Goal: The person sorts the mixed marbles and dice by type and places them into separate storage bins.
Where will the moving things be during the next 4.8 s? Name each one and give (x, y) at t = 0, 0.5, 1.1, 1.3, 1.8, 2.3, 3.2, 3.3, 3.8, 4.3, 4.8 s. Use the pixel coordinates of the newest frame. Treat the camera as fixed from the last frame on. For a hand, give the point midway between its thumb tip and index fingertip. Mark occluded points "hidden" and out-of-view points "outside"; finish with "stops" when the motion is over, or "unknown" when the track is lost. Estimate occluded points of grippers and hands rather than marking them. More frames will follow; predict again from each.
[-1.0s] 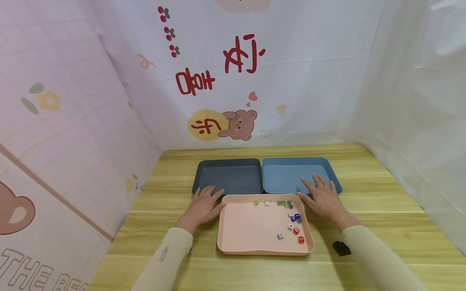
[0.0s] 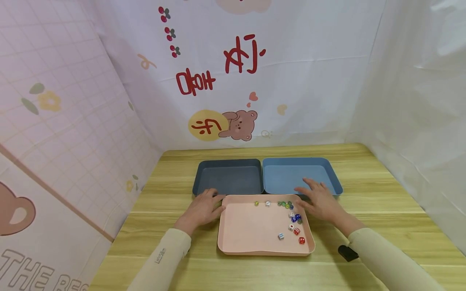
dark blue glass marble: (292, 207) (292, 207) (292, 207) (292, 207) (292, 206) (292, 206) (291, 195) (293, 192) (293, 184) (290, 180) (289, 180)
right hand: (298, 197) (296, 205) (294, 206) (294, 206) (293, 209) (293, 210) (294, 197) (295, 195) (296, 187) (293, 181) (291, 179)

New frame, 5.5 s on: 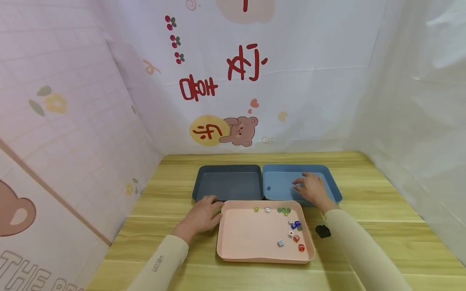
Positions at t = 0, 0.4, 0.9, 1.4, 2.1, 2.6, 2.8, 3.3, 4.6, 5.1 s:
green glass marble: (288, 210) (288, 210) (288, 210) (288, 210) (288, 210) (288, 210) (288, 210) (288, 211) (292, 192) (292, 187)
right hand: (295, 186) (294, 189) (295, 191) (292, 199) (291, 209) (290, 212) (290, 212) (290, 213) (294, 192) (294, 187)

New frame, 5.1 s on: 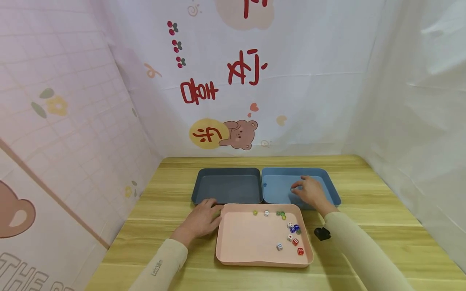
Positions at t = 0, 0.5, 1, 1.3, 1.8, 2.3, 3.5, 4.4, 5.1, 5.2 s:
green glass marble: (292, 190) (293, 189) (292, 188) (265, 193) stops
right hand: (293, 190) (294, 189) (294, 188) (293, 187) (294, 188) (293, 191) (286, 209) (285, 219) stops

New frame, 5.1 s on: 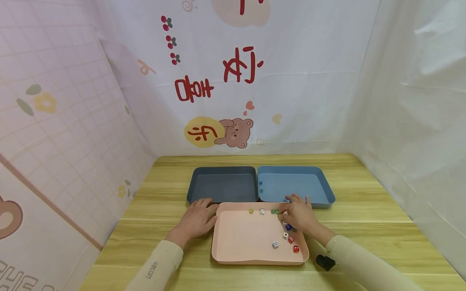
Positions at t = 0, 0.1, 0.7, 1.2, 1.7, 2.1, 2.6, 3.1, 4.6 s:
yellow-green glass marble: (280, 215) (280, 215) (279, 210) (280, 203) (284, 194) (288, 187) (290, 184) (290, 184) (261, 185)
right hand: (281, 218) (281, 218) (280, 211) (281, 206) (285, 196) (289, 189) (292, 185) (291, 185) (291, 190)

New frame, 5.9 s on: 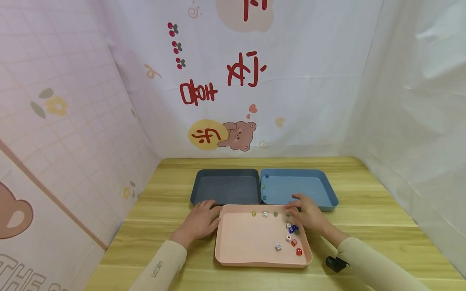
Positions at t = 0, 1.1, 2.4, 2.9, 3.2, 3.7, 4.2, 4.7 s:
green glass marble: (288, 214) (288, 215) (287, 196) (295, 187) (297, 186) (296, 184) (292, 184) (269, 178)
right hand: (289, 211) (290, 217) (288, 197) (295, 188) (298, 187) (297, 185) (294, 183) (297, 183)

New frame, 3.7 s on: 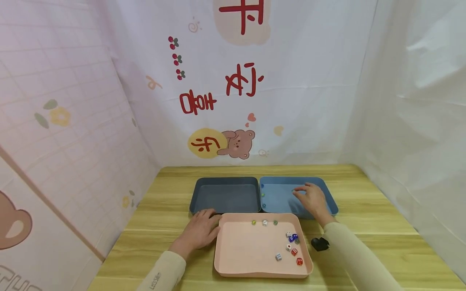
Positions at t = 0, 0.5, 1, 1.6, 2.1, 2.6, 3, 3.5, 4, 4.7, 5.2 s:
green glass marble: (294, 192) (290, 191) (266, 185) stops
right hand: (296, 193) (293, 190) (297, 191) (296, 194) (296, 195) (291, 199) (287, 203) (283, 214) (289, 230) (289, 235) (288, 234)

